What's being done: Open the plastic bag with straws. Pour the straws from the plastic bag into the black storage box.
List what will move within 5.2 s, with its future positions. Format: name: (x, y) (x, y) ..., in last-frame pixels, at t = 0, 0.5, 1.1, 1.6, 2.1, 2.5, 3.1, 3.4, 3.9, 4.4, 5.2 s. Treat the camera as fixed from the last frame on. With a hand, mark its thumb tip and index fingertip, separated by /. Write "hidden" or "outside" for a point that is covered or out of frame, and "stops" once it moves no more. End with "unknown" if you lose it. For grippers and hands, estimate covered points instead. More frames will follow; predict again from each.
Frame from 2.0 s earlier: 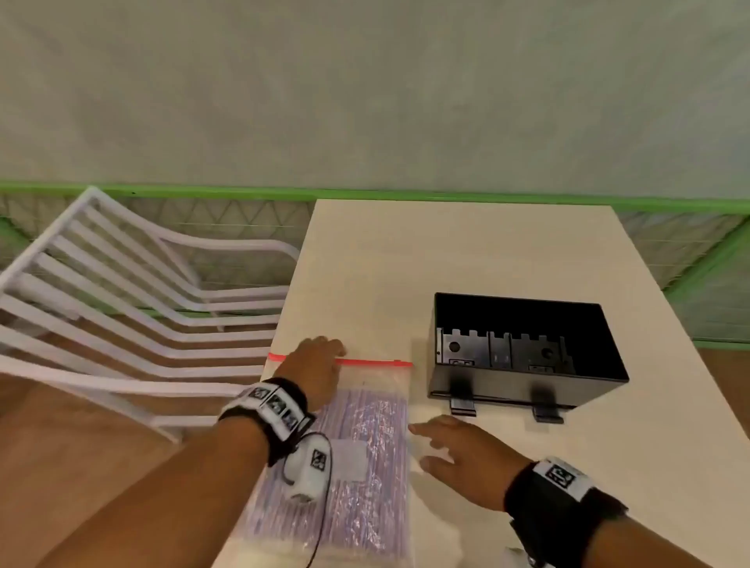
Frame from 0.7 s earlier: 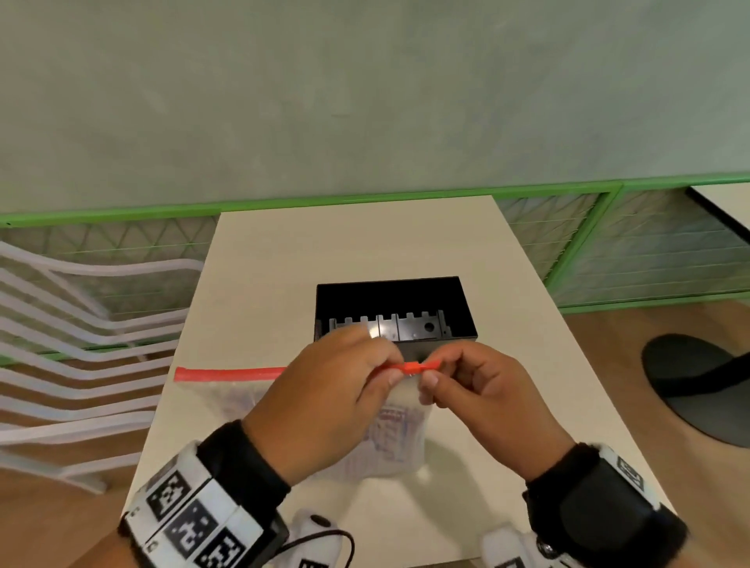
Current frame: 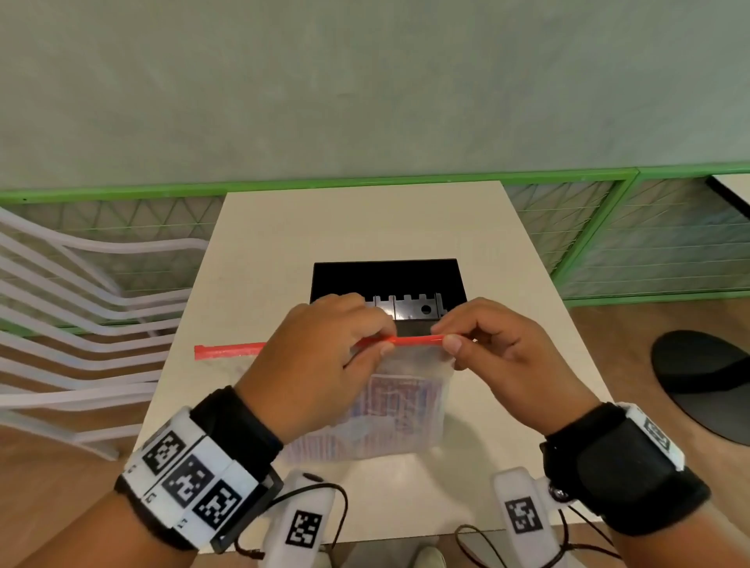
clear plastic zip bag with red seal: (352, 401) (356, 384) (353, 380) (358, 390) (341, 342) (340, 312) (333, 318) (328, 306) (311, 298) (301, 287) (312, 290)
bunch of striped straws: (375, 419) (354, 407) (353, 401) (358, 407) (344, 365) (340, 331) (339, 323) (339, 314) (323, 313) (317, 298) (332, 312)
left hand: (391, 344)/(391, 349) (270, 350)/(273, 356) (305, 387)/(301, 355) (319, 385)/(332, 374) (321, 310)/(347, 307) (374, 380)/(349, 310) (361, 375)/(345, 311) (367, 375)/(345, 306) (357, 373)/(335, 304) (354, 362)/(330, 291) (361, 356)/(337, 282)
right hand: (449, 340)/(445, 348) (474, 331)/(464, 333) (447, 316)/(430, 315) (379, 414)/(386, 374) (336, 369)/(331, 323) (348, 362)/(339, 289) (325, 327)/(327, 287) (321, 317)/(315, 302) (297, 306)/(309, 268) (305, 287)/(302, 265) (344, 250)/(309, 262)

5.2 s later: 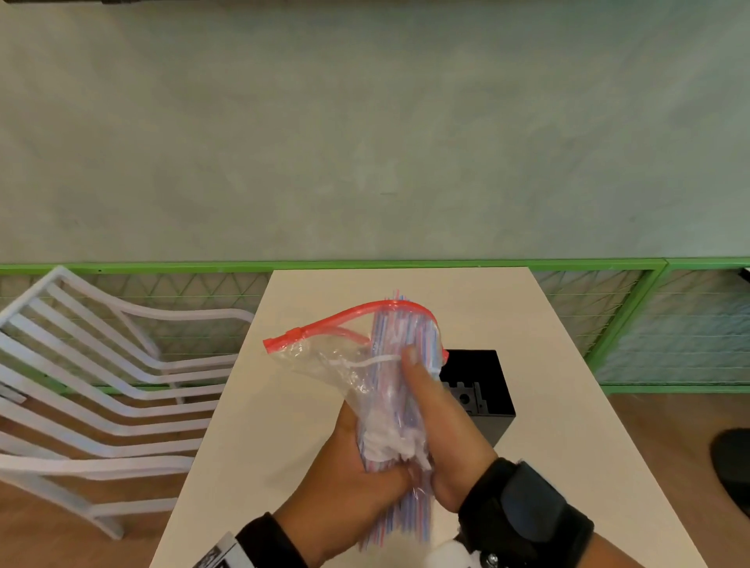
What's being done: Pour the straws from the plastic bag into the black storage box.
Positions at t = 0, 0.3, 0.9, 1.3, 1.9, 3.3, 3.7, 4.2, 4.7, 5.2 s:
clear plastic zip bag with red seal: (377, 392) (377, 403) (400, 371) (380, 362) (407, 361) (409, 347) (400, 349) (351, 348) (292, 353) (184, 375)
bunch of striped straws: (396, 416) (389, 409) (390, 393) (375, 367) (390, 379) (414, 382) (420, 383) (417, 390) stops
left hand: (416, 458)/(393, 380) (410, 447)/(426, 413) (410, 474)/(378, 371) (378, 421)/(381, 378) (364, 408)/(393, 393) (382, 331)/(371, 308) (369, 321)/(359, 310) (307, 311)/(311, 295) (236, 309)/(246, 289) (87, 375)/(97, 351)
right hand: (406, 356)/(367, 358) (360, 425)/(360, 377) (395, 361)/(370, 364) (348, 383)/(351, 369) (382, 355)/(338, 373) (440, 352)/(359, 403) (461, 391)/(391, 456) (479, 447)/(484, 474) (476, 461)/(475, 472) (474, 463)/(468, 466)

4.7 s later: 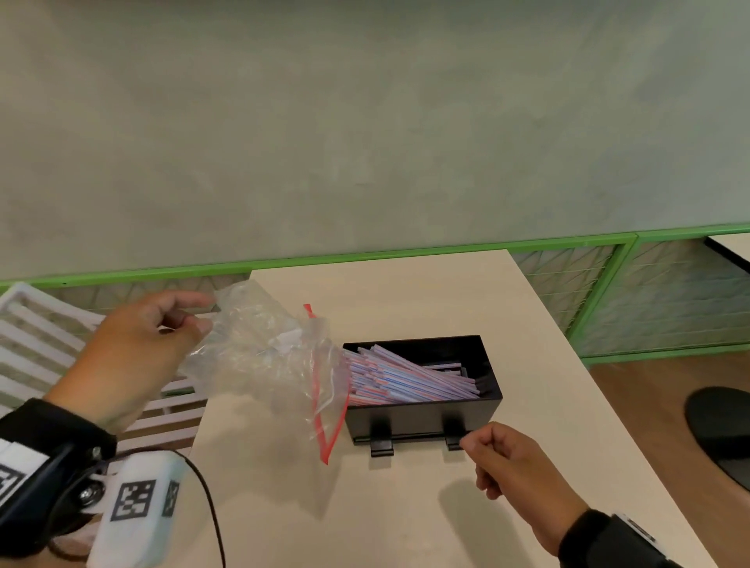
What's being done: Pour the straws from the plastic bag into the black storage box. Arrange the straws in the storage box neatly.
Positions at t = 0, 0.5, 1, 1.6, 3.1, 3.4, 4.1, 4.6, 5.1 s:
clear plastic zip bag with red seal: (272, 357) (160, 389) (260, 464) (277, 391) stops
bunch of striped straws: (404, 379) (404, 379) (404, 379) (399, 387) (400, 397) (400, 392) (403, 394) stops
left hand: (210, 316)/(219, 294) (54, 398)/(63, 372) (264, 520)/(246, 528) (355, 324)/(343, 310) (347, 347)/(349, 332) (344, 353)/(347, 338) (358, 355)/(348, 336) (365, 365)/(348, 342) (362, 366)/(347, 344)
right hand: (467, 446)/(466, 458) (464, 448)/(459, 452) (424, 466)/(429, 451) (430, 391)/(417, 355) (398, 408)/(380, 375) (393, 394)/(376, 370) (389, 404)/(379, 388) (388, 402)/(382, 398) (377, 390)/(376, 387)

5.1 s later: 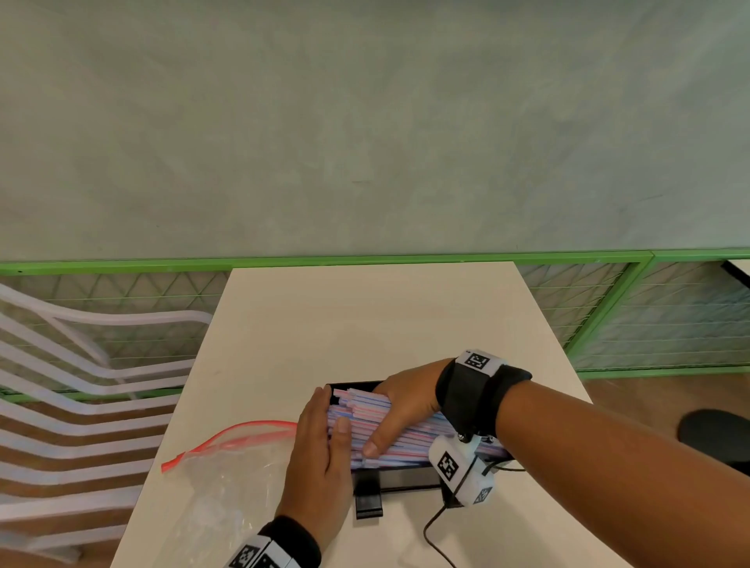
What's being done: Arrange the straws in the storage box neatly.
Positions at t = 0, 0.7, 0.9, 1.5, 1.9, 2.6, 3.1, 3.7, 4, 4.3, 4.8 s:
left hand: (344, 420)/(328, 383) (349, 424)/(328, 382) (352, 433)/(328, 385) (371, 438)/(326, 375) (366, 431)/(324, 368) (365, 434)/(324, 370) (360, 440)/(333, 377) (388, 447)/(381, 429) (385, 445)/(374, 421) (373, 449)/(375, 418) (407, 461)/(389, 462)
right hand: (361, 449)/(360, 437) (376, 459)/(369, 443) (373, 455)/(370, 441) (371, 455)/(361, 438) (375, 455)/(361, 442) (379, 456)/(368, 433) (412, 427)/(399, 385) (434, 449)/(416, 414) (445, 426)/(424, 407) (437, 448)/(422, 415) (428, 445)/(428, 424)

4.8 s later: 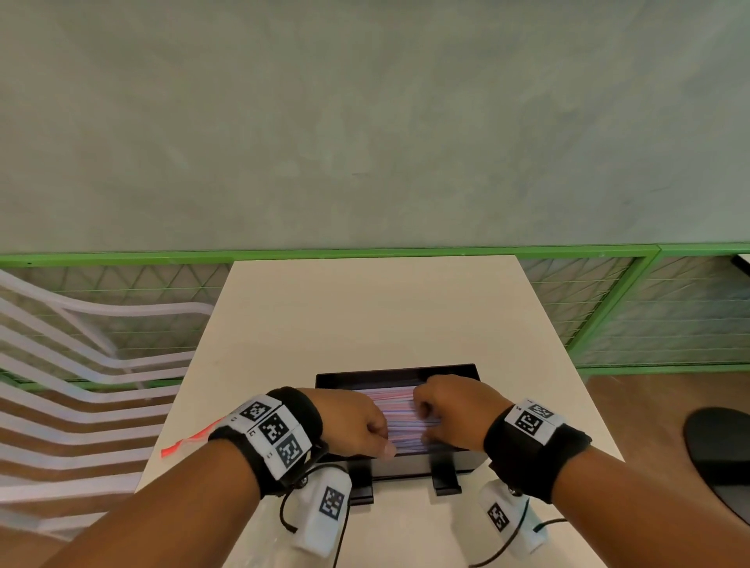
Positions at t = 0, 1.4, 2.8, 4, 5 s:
left hand: (397, 450)/(380, 451) (382, 442)/(384, 446) (383, 428)/(373, 427) (363, 412)/(365, 419) (375, 437)/(370, 452)
right hand: (420, 435)/(421, 415) (408, 408)/(412, 408) (403, 427)/(407, 423) (420, 418)/(423, 433) (407, 444)/(428, 461)

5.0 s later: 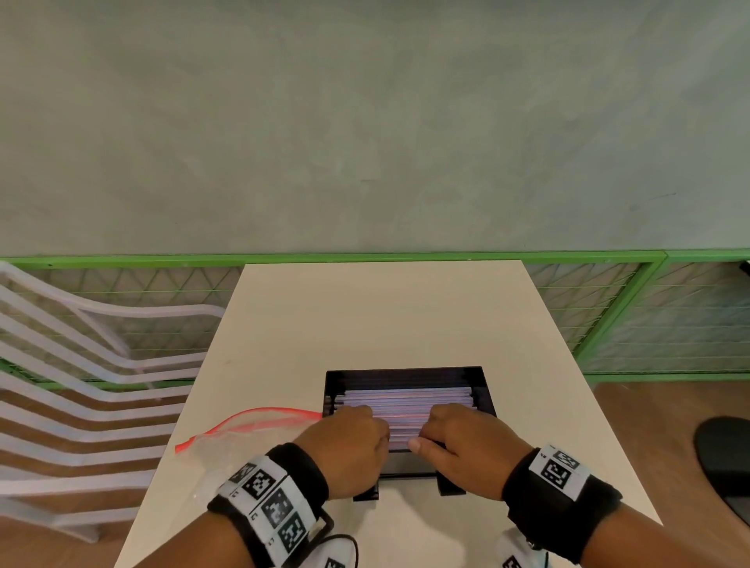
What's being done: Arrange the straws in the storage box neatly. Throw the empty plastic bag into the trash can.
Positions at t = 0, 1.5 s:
clear plastic zip bag with red seal: (217, 466) outside
bunch of striped straws: (403, 415) (384, 443)
left hand: (383, 433)/(378, 448) outside/(256, 540)
right hand: (414, 439)/(435, 458) outside/(263, 497)

